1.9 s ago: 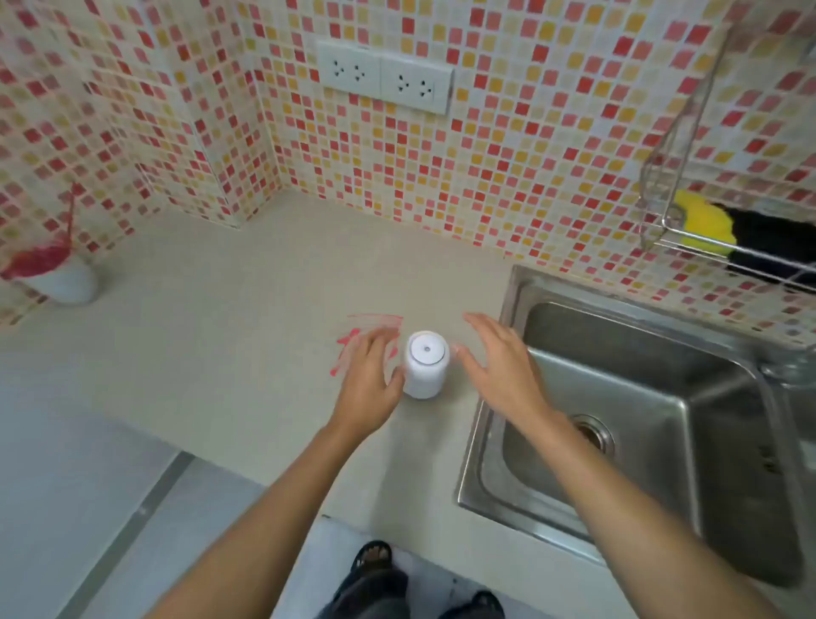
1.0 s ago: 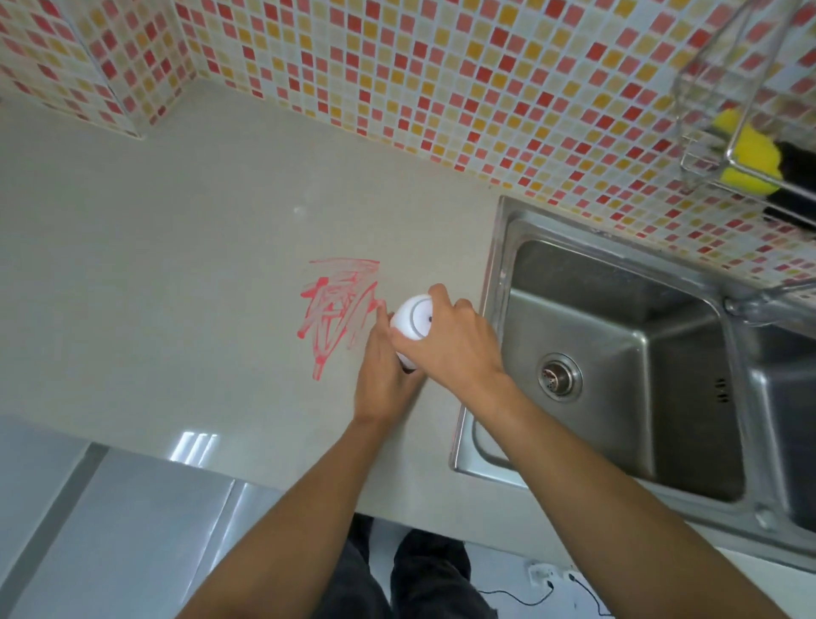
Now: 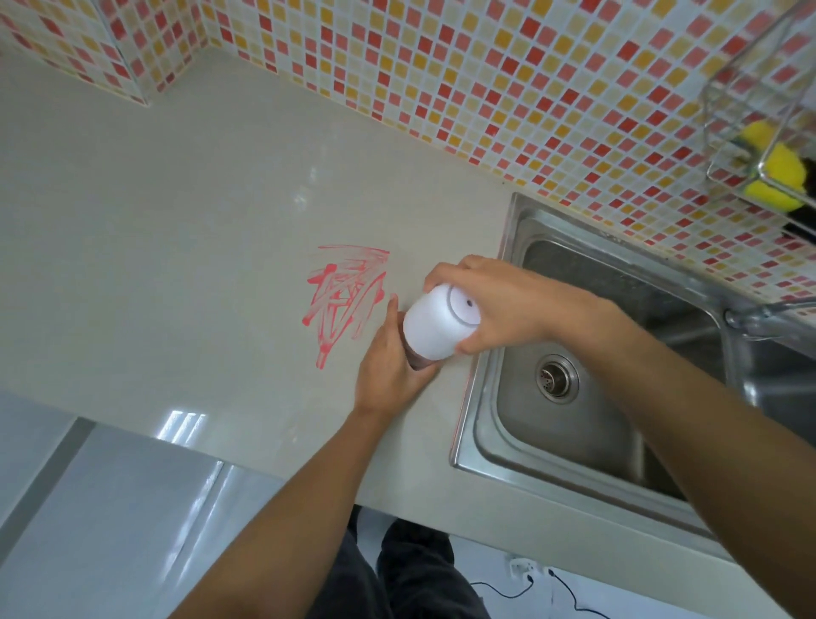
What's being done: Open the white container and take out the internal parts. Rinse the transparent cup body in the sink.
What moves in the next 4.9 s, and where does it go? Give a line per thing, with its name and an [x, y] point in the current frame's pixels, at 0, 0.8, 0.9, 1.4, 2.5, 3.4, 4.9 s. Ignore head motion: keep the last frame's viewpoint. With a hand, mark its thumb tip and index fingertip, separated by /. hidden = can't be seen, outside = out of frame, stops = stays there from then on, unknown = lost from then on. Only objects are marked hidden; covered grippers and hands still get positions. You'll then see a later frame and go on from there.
white cylindrical container cover: [440, 322] [474, 278] [468, 280] stops
transparent cup body: [416, 352] [429, 334] [430, 333] [430, 336] [577, 383] [625, 370] [791, 356]
chrome faucet handle: hidden hidden hidden hidden [786, 332] [786, 332] [750, 323]
left hand: [448, 355]/[392, 295] [456, 355]/[419, 311] [456, 356]/[420, 311] [455, 358]/[419, 313] [557, 390]/[576, 362] [603, 390]/[613, 348] [797, 390]/[780, 334]
right hand: [455, 351]/[426, 289] [457, 319]/[488, 266] [449, 319]/[482, 268] [487, 340]/[533, 291] [636, 456]/[662, 439] [681, 438]/[699, 422] [723, 339]/[723, 331]

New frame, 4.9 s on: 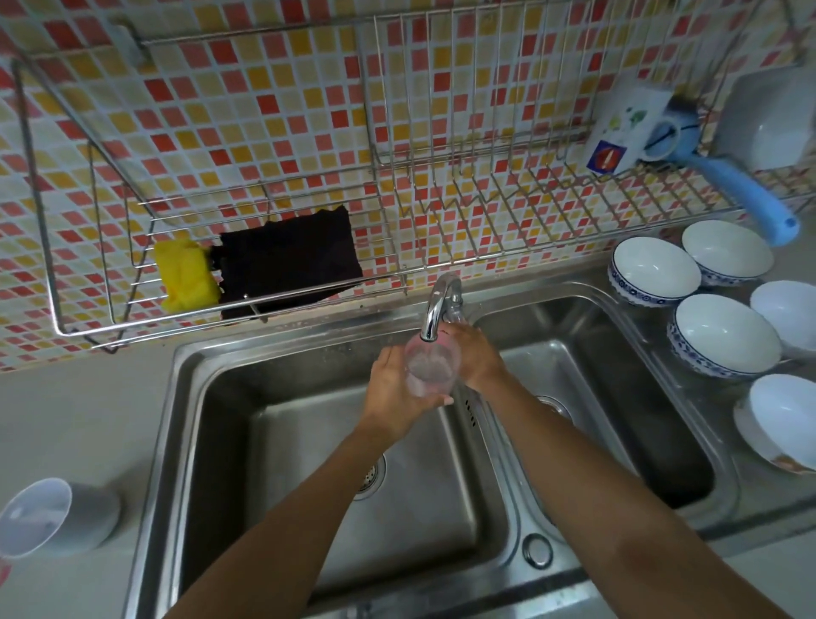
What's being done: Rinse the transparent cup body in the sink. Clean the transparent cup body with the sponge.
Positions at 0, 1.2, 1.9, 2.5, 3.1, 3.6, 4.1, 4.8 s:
transparent cup body: [431, 364] [418, 369] [384, 411] [368, 432] [336, 440] [243, 446] [179, 423] [204, 405]
yellow sponge: [186, 274] [186, 274] [186, 274] [186, 274] [186, 274] [186, 274] [167, 263] [240, 396]
left hand: [451, 396]/[415, 347] [442, 399]/[403, 361] [385, 448]/[368, 403] [339, 454]/[353, 414] [306, 463]/[320, 420] [267, 476]/[218, 434] [186, 448]/[157, 416] [211, 444]/[186, 366]
right hand: [439, 350]/[434, 344] [459, 374]/[477, 346] [466, 418]/[479, 385] [459, 422]/[478, 385] [458, 423]/[475, 383] [262, 382]/[247, 345] [159, 276]/[168, 250] [259, 414]/[222, 409]

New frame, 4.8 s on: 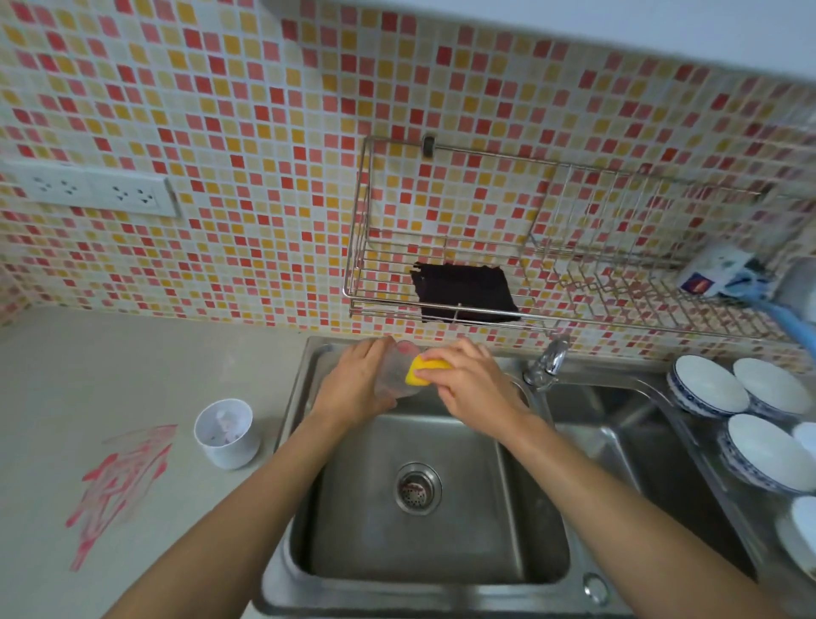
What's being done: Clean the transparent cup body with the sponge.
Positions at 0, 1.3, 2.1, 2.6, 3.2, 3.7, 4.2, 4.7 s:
transparent cup body: [396, 370] [412, 379] [396, 388] [399, 400] [408, 389] [403, 387] [400, 378] [404, 387]
yellow sponge: [426, 370] [433, 386] [398, 406] [412, 414] [421, 407] [422, 401] [415, 407] [410, 394]
left hand: [394, 399]/[392, 340] [423, 415]/[418, 357] [402, 415]/[400, 358] [406, 431]/[411, 373] [410, 421]/[420, 365] [416, 422]/[420, 365] [404, 413]/[403, 353] [405, 412]/[416, 361]
right hand: [437, 387]/[416, 375] [442, 401]/[433, 389] [420, 424]/[393, 415] [431, 425]/[406, 418] [438, 423]/[413, 411] [438, 429]/[417, 407] [427, 401]/[404, 393] [428, 418]/[402, 409]

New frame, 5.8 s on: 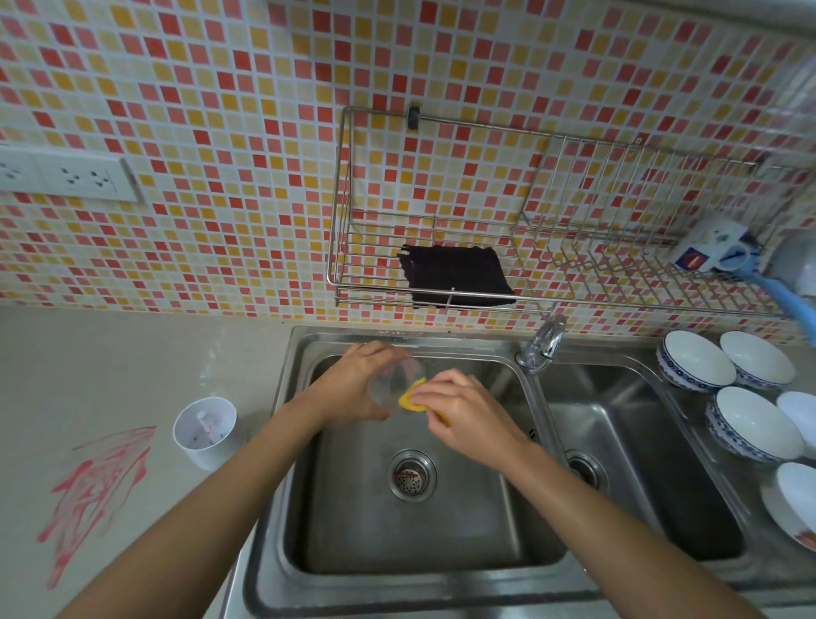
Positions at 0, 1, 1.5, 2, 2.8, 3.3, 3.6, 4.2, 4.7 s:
transparent cup body: [396, 384] [402, 359] [405, 368] [402, 377] [398, 368] [400, 373] [406, 369] [396, 370] [394, 374]
yellow sponge: [416, 398] [412, 371] [424, 410] [418, 398] [429, 405] [409, 385] [412, 388] [419, 375] [407, 387]
left hand: [391, 413]/[410, 350] [409, 388]/[413, 330] [407, 395]/[417, 339] [401, 405]/[415, 346] [405, 404]/[406, 339] [402, 404]/[415, 344] [407, 399]/[422, 342] [405, 405]/[407, 337] [397, 409]/[406, 343]
right hand: [429, 417]/[410, 402] [419, 386]/[402, 371] [416, 389]/[398, 383] [432, 402]/[411, 392] [422, 391]/[403, 383] [420, 395]/[399, 390] [422, 396]/[403, 390] [436, 400]/[413, 381] [426, 399]/[400, 394]

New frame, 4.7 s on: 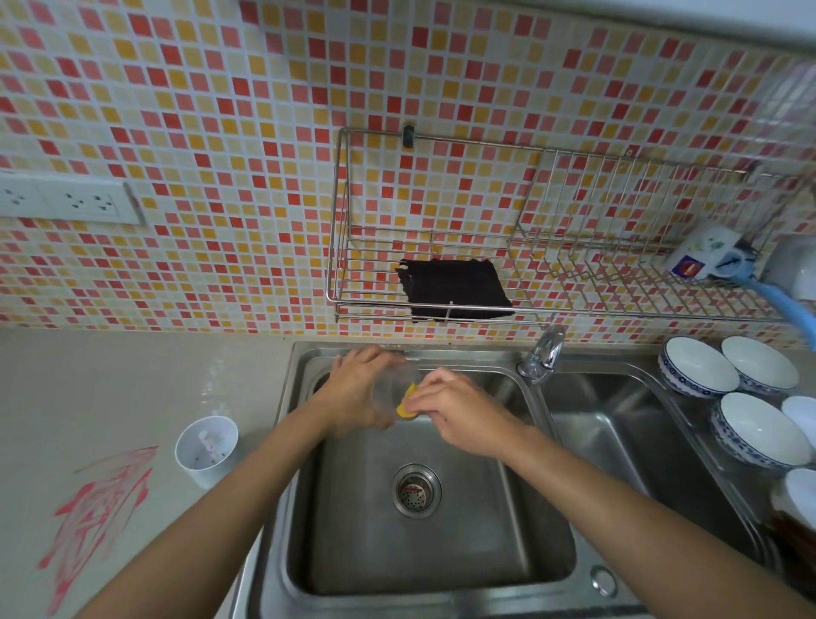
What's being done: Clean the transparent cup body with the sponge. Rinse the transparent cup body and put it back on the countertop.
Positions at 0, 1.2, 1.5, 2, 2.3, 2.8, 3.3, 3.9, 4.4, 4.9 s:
transparent cup body: [395, 389] [386, 420] [391, 427] [381, 417] [371, 390] [364, 382] [435, 393] [520, 389] [529, 399] [525, 406]
yellow sponge: [408, 402] [409, 470] [412, 479] [437, 410] [404, 281] [371, 286] stops
left hand: [398, 424]/[407, 357] [381, 452]/[397, 386] [387, 458]/[400, 389] [385, 454]/[378, 382] [382, 419]/[363, 352] [377, 410]/[356, 348] [449, 422]/[428, 369] [532, 415]/[514, 371] [546, 422]/[519, 377] [546, 425]/[511, 385]
right hand: [427, 413]/[401, 409] [407, 460]/[385, 446] [412, 467]/[392, 453] [435, 397]/[426, 381] [405, 257]/[406, 249] [399, 272]/[393, 293] [522, 389]/[517, 373] [530, 402]/[522, 365] [526, 404]/[514, 372] [532, 405]/[514, 374]

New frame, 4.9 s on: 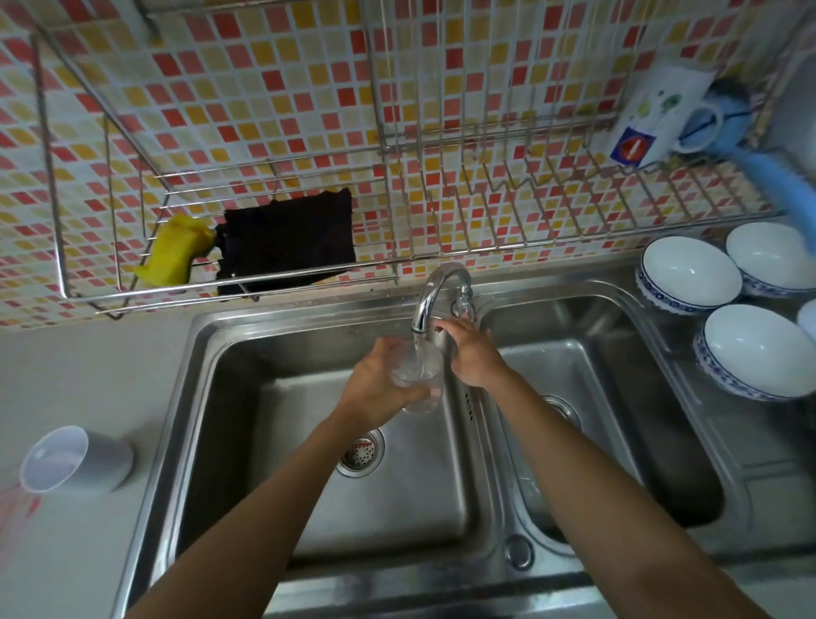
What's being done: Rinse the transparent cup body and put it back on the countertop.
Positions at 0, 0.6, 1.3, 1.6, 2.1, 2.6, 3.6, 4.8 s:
transparent cup body: [417, 371] [423, 378] [411, 371] [434, 362] [426, 367] [359, 467] [287, 473] [19, 573]
left hand: [438, 393]/[405, 345] [443, 406]/[419, 348] [434, 400]/[404, 345] [455, 395]/[425, 343] [451, 397]/[418, 343] [384, 495]/[356, 435] [293, 519]/[334, 487] [53, 580]/outside
right hand: [457, 355]/[435, 320] [458, 357]/[436, 321] [466, 309]/[468, 313] [462, 311]/[464, 314] [464, 312]/[468, 314] [419, 486]/[425, 452] [416, 521]/[411, 489] [61, 506]/[98, 429]

